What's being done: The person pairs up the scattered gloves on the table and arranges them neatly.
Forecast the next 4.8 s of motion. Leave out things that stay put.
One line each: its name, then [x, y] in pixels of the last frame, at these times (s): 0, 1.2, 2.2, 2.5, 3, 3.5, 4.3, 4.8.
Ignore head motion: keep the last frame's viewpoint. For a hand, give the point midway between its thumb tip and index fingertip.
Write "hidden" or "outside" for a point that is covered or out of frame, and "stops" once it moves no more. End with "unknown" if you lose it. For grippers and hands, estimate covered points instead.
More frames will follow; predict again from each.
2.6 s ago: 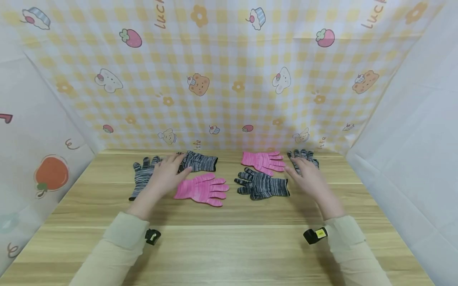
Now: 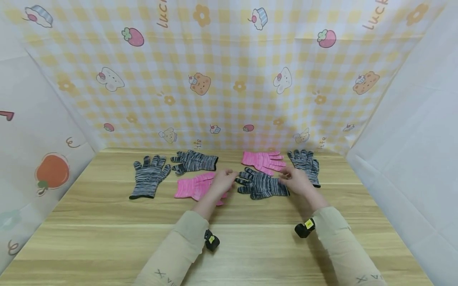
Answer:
grey and black knit glove: [263, 185] [264, 185] [262, 186] [262, 182] [265, 179] [265, 180] [263, 189] [265, 200]
left hand: [232, 171] [237, 179] [241, 179] [237, 174] [232, 172] [239, 170] [249, 175] [252, 183]
right hand: [278, 176] [277, 186] [273, 180] [276, 178] [279, 177] [279, 180] [274, 191] [277, 193]

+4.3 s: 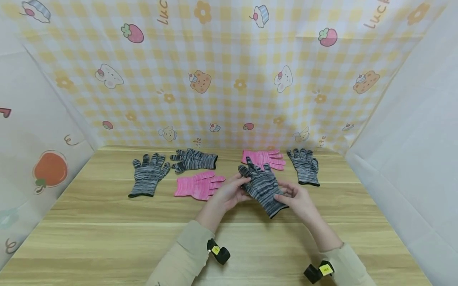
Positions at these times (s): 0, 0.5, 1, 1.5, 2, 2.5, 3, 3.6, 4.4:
grey and black knit glove: [263, 188] [265, 199] [266, 208] [266, 215] [266, 216] [266, 217] [262, 219] stops
left hand: [249, 174] [252, 182] [255, 190] [254, 195] [250, 192] [250, 188] [250, 190] [254, 208] [254, 211]
right hand: [274, 190] [277, 192] [277, 198] [278, 204] [279, 205] [278, 207] [279, 205] [269, 211] unknown

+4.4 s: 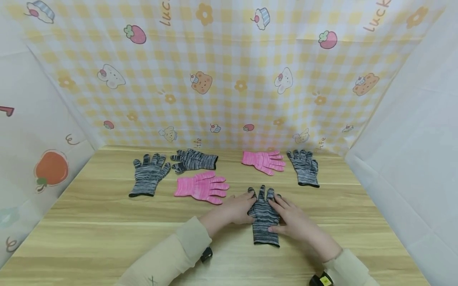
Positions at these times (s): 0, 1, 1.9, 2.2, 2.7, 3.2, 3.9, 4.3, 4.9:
left hand: [254, 211] [247, 196] [216, 176] [204, 169] [189, 162] [179, 157] [174, 153] [175, 153] [177, 156]

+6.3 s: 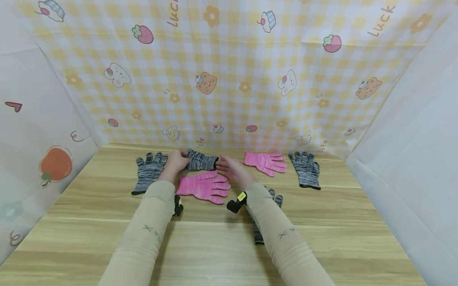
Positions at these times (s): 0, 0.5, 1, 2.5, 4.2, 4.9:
grey and black knit glove: [198, 161] [201, 160] [201, 160] [215, 170] [234, 173] [243, 180]
left hand: [184, 157] [187, 154] [188, 153] [201, 160] unknown
right hand: [217, 157] [219, 157] [221, 156] [219, 166] [236, 167] [245, 177]

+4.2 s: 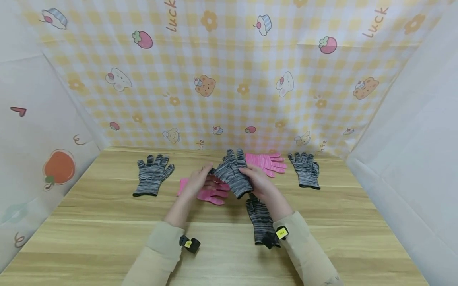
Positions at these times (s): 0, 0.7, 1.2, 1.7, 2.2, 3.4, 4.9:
grey and black knit glove: [233, 173] [242, 180] [245, 184] [247, 187] [249, 187] [242, 184] [251, 194]
right hand: [235, 168] [244, 177] [248, 183] [250, 182] [252, 181] [244, 181] [263, 186]

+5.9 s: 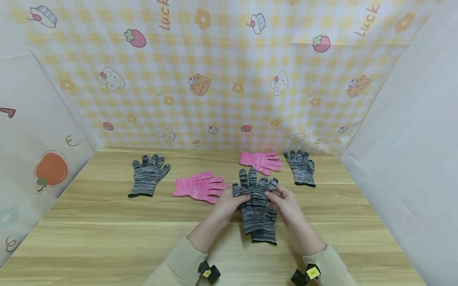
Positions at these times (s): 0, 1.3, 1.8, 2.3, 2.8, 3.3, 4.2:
grey and black knit glove: [255, 202] [261, 209] [263, 208] [264, 209] [264, 210] stops
left hand: [248, 196] [253, 205] [254, 202] [256, 200] [254, 200] [249, 200] [248, 204]

